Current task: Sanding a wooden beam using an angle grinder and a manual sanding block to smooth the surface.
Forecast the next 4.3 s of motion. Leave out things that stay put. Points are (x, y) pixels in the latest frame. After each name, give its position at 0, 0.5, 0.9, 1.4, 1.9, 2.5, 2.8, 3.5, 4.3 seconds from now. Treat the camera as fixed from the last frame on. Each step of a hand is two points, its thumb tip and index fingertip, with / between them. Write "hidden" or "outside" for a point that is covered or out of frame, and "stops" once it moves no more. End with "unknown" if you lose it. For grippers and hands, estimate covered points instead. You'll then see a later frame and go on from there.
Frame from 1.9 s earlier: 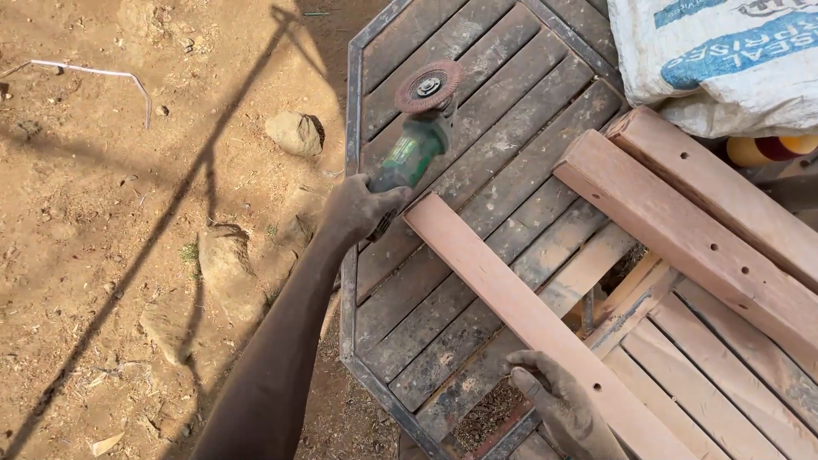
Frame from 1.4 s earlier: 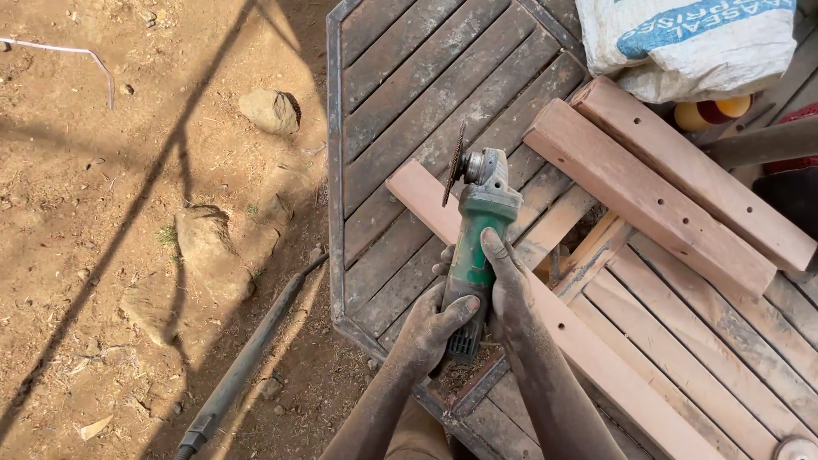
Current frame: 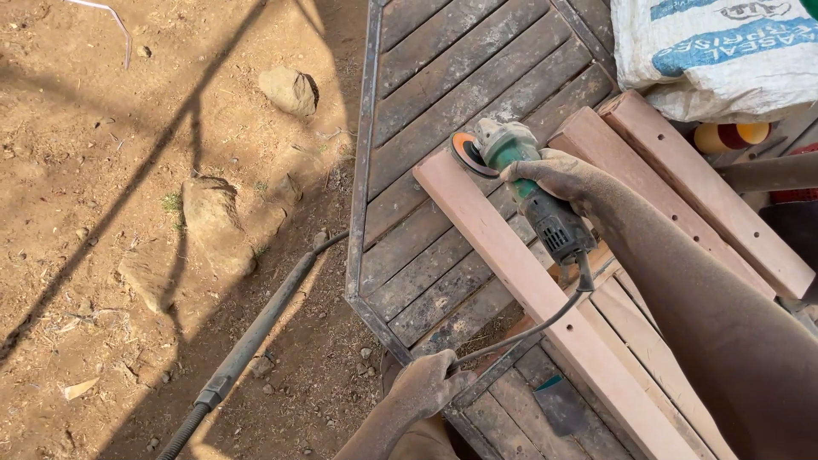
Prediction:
green angle grinder: (530, 189) (526, 194) (589, 287) (723, 448) outside outside outside (627, 373) (364, 210)
left hand: (474, 375)/(449, 379) (468, 370)/(451, 382) (505, 423)/(478, 423) outside outside outside outside (501, 439)/(479, 435) (394, 285)/(347, 246)
right hand: (504, 176)/(513, 179) (498, 185)/(508, 187) (556, 271)/(563, 272) (677, 422)/(681, 415) outside outside outside (602, 343)/(602, 352) (346, 179)/(353, 186)

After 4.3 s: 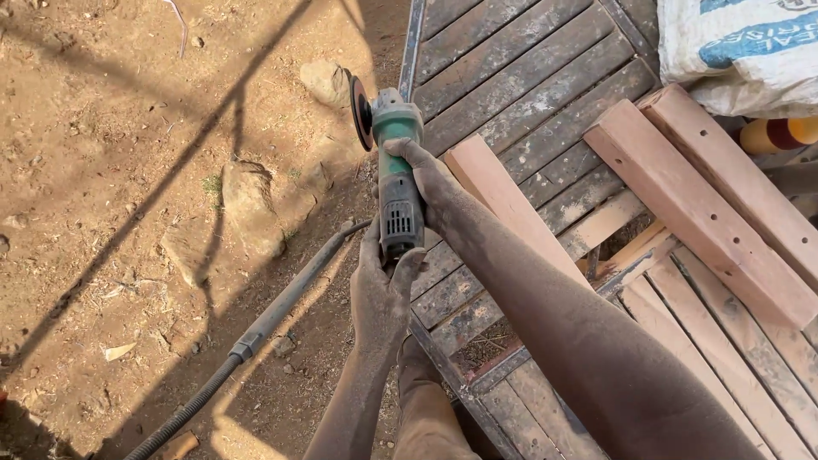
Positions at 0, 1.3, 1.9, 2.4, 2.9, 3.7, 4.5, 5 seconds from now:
green angle grinder: (399, 172) (506, 64) (488, 77) (522, 96) hidden hidden hidden hidden
long narrow wooden beam: (552, 258) (581, 329) (584, 320) (619, 316) (612, 326) (678, 397) (726, 434) (728, 430)
dark sanding pad: (575, 400) (575, 400) (575, 400) (575, 400) (642, 447) outside outside outside
left hand: (423, 246)/(380, 211) (462, 115)/(462, 73) (448, 118)/(441, 75) (539, 227)/(558, 206) (670, 371)/(655, 363) (655, 357)/(633, 355) (676, 378)/(650, 376) (677, 378)/(653, 376)
right hand: (382, 149)/(386, 161) (562, 349)/(603, 311) (564, 331)/(600, 299) (569, 329)/(606, 299) (550, 399)/(574, 383) outside (686, 459)/(711, 452) outside

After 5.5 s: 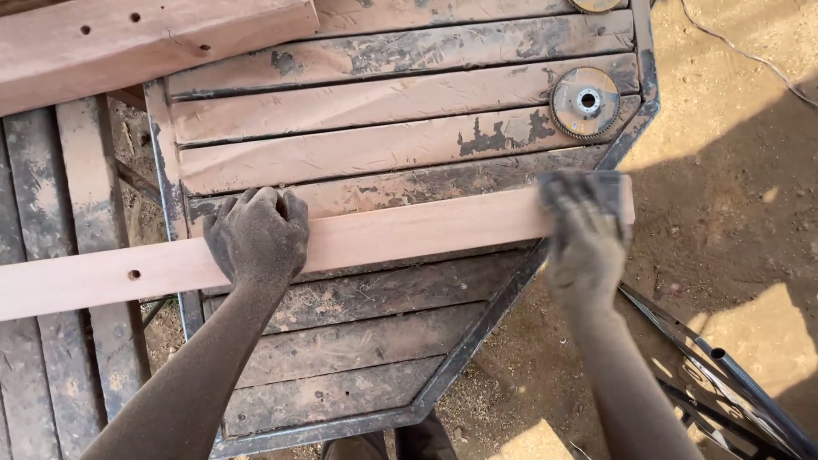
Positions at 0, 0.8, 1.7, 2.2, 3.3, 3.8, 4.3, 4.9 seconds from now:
long narrow wooden beam: (134, 272) (145, 280) (138, 282) (138, 283) (133, 285) (137, 282) (139, 284) (147, 284)
dark sanding pad: (584, 199) (433, 232) (507, 218) (600, 215) (622, 226) (633, 205) (538, 235) (468, 244)
left hand: (291, 196)/(284, 219) (295, 205)/(285, 229) (292, 206)/(285, 227) (294, 206)/(287, 226) (288, 204)/(281, 224) (288, 204)/(281, 225) (286, 199)/(279, 221) (330, 278)/(325, 217)
right hand: (554, 210)/(547, 185) (384, 262)/(387, 224) (470, 242)/(463, 217) (558, 217)/(557, 198) (576, 211)/(587, 189) (587, 204)/(596, 175) (496, 255)/(501, 227) (420, 269)/(427, 232)

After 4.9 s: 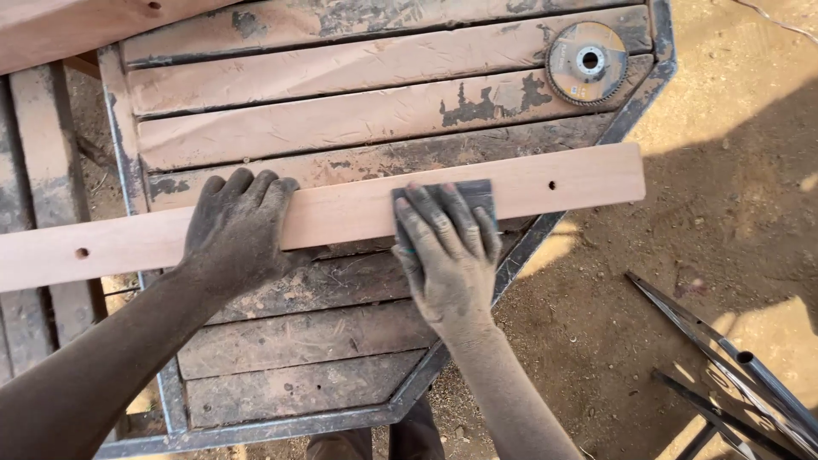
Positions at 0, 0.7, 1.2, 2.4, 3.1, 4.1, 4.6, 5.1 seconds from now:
long narrow wooden beam: (82, 252) (195, 250) (170, 258) (165, 261) (167, 257) stops
dark sanding pad: (444, 215) (472, 220) (445, 237) (755, 128) (698, 148) (427, 186) (320, 250) (467, 224)
left hand: (299, 254)/(291, 187) (309, 195)/(289, 212) (255, 191)/(243, 213) (248, 195)/(242, 211) (253, 194)/(247, 209) (244, 191)/(235, 207) stops
right hand: (391, 243)/(398, 202) (442, 259)/(430, 218) (425, 274)/(406, 243) (727, 121)/(733, 99) (658, 145)/(674, 127) (399, 220)/(387, 186) (275, 289)/(275, 246) (418, 253)/(432, 208)

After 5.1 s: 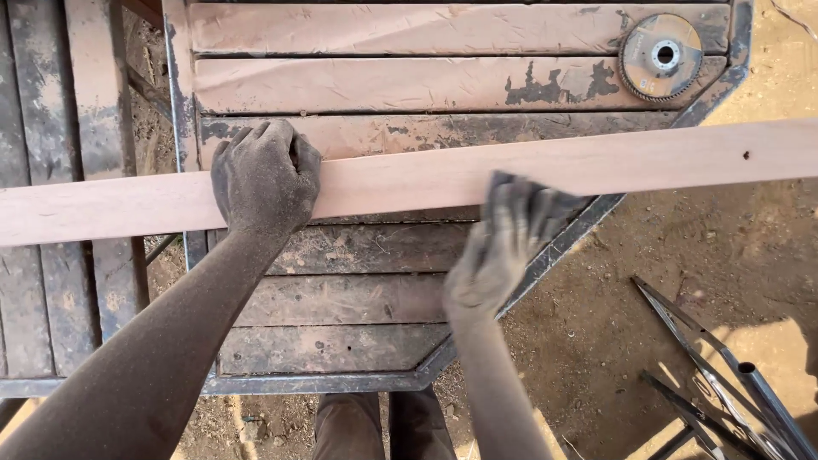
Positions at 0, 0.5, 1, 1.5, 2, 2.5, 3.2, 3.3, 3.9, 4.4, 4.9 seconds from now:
dark sanding pad: (530, 204) (731, 180) (454, 219) (564, 164) (785, 136) (499, 179) (494, 178) (667, 159) (604, 171) (480, 198) (799, 178)
right hand: (477, 227)/(495, 185) (693, 196)/(711, 168) (412, 247)/(420, 210) (511, 176)/(527, 144) (738, 133)/(749, 116) (466, 213)/(462, 190) (463, 207)/(449, 184) (638, 166)/(630, 149) (565, 201)/(564, 171) (431, 223)/(441, 189) (751, 175)/(773, 153)

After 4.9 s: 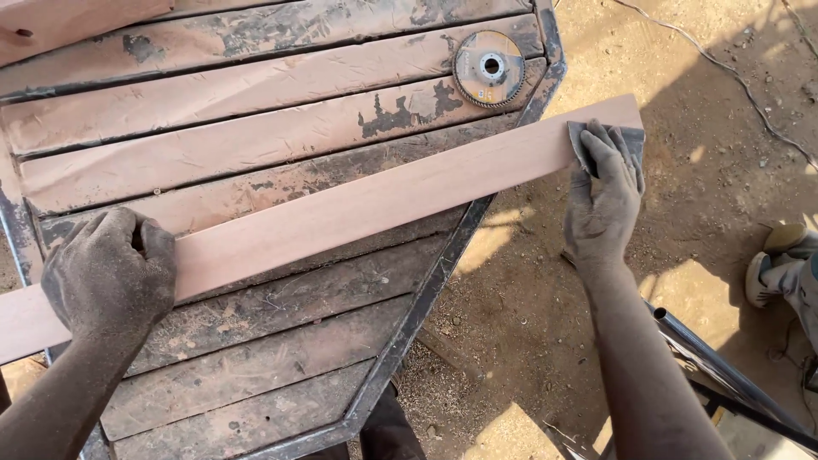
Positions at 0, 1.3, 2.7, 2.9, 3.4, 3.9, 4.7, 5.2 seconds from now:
long narrow wooden beam: (64, 309) (75, 303) (171, 270) (125, 288) (159, 290) (87, 284) (179, 261) (135, 279)
dark sanding pad: (608, 149) (556, 163) (340, 211) (61, 327) (137, 297) (141, 257) (161, 260) (165, 259)
left hand: (146, 227)/(146, 243) (154, 225)/(152, 244) outside outside outside outside outside outside
right hand: (574, 155)/(585, 132) (516, 171)/(533, 147) (330, 233)/(349, 198) outside/(63, 295) (147, 325)/(101, 294) (101, 276)/(140, 224) (136, 299)/(127, 261) (146, 260)/(158, 243)

